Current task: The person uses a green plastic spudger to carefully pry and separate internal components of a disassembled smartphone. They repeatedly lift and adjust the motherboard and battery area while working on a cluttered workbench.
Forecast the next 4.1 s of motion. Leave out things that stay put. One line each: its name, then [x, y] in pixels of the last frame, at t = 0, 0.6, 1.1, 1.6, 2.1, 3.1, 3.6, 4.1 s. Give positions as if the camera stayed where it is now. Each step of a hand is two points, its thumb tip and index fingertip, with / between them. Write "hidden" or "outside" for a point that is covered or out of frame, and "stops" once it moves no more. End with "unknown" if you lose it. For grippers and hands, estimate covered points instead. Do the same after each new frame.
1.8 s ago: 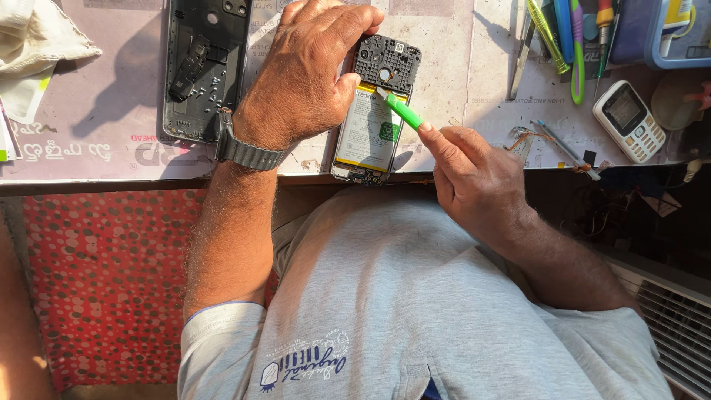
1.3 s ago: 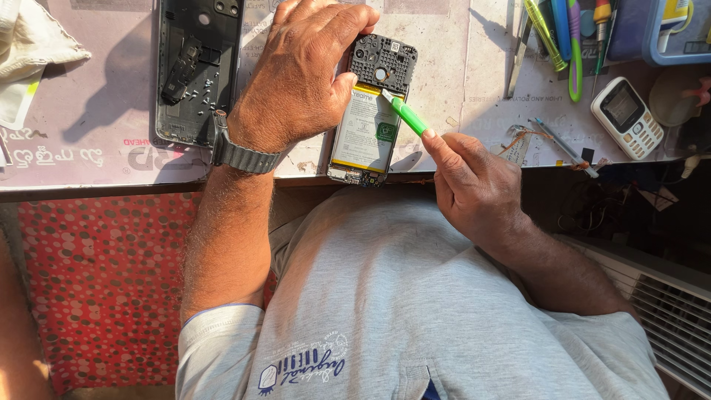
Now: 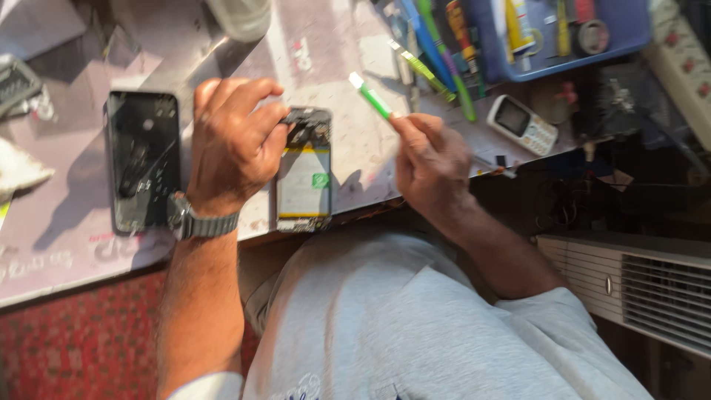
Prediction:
green utility knife (pry tool): [389, 116] [391, 102] [390, 97] [381, 113] [385, 115] [391, 105] [402, 109] [396, 121]
black plastic motherboard cover: [300, 116] [287, 77] [217, 116] [149, 154] stops
left hand: [282, 124]/[283, 113] [271, 96]/[264, 88] [84, 113]/[85, 117] [75, 162]/[76, 151] [139, 139]/[112, 116] [314, 257]/[283, 197] [323, 234]/[284, 176] [326, 235]/[286, 179]
right hand: [404, 137]/[395, 116] [389, 125]/[378, 105] [395, 126]/[385, 114] [380, 134]/[373, 123] [380, 138]/[374, 121] [382, 127]/[376, 115] [406, 120]/[406, 104] [397, 126]/[386, 118]

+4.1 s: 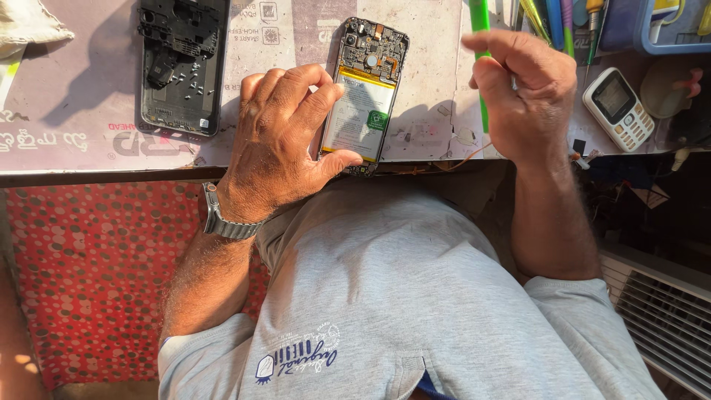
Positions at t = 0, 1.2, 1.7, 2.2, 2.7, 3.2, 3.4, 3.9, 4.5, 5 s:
green utility knife (pry tool): [482, 51] [463, 111] [480, 115] [474, 116] [461, 133] [453, 130] [451, 130] [452, 128] [454, 127] [468, 119]
left hand: [366, 168]/[339, 92] [364, 97]/[350, 45] [369, 95]/[351, 32] [370, 98]/[354, 35] [369, 96]/[358, 47] [370, 97]/[359, 48] [369, 97]/[357, 46] [368, 95]/[356, 46] [367, 94]/[355, 45] [375, 74]/[376, 48]
right hand: [480, 58]/[472, 43] [449, 112]/[467, 98] [475, 116]/[488, 104] [467, 119]/[481, 112] [454, 133]/[469, 122] [442, 133]/[458, 122] [440, 133]/[456, 122] [440, 140]/[459, 120] [444, 142]/[459, 119] [461, 141]/[479, 117]

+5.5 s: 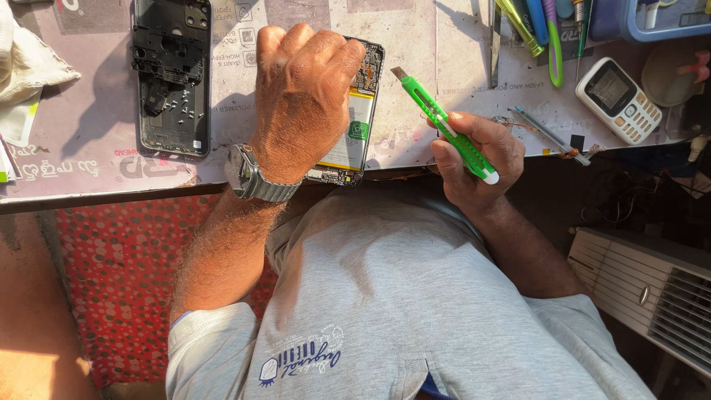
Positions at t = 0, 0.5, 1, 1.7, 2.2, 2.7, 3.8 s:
green utility knife (pry tool): [444, 124] [455, 86] [390, 48] [403, 39] [413, 24] [410, 52] [431, 75]
fingerprint sensor with orange flex cable: hidden hidden [356, 74] [346, 49] [172, 66] hidden [165, 106]
left hand: [342, 65]/[356, 56] [348, 72]/[354, 45] [348, 68]/[346, 28] [353, 75]/[349, 36] [163, 71]/[171, 70] [216, 91]/[197, 57] [349, 129]/[324, 72]
right hand: [435, 145]/[456, 120] [418, 122]/[437, 99] [364, 90]/[368, 60] [372, 72]/[383, 46] [372, 62]/[398, 41] [397, 90]/[413, 33] [430, 85]/[431, 66]

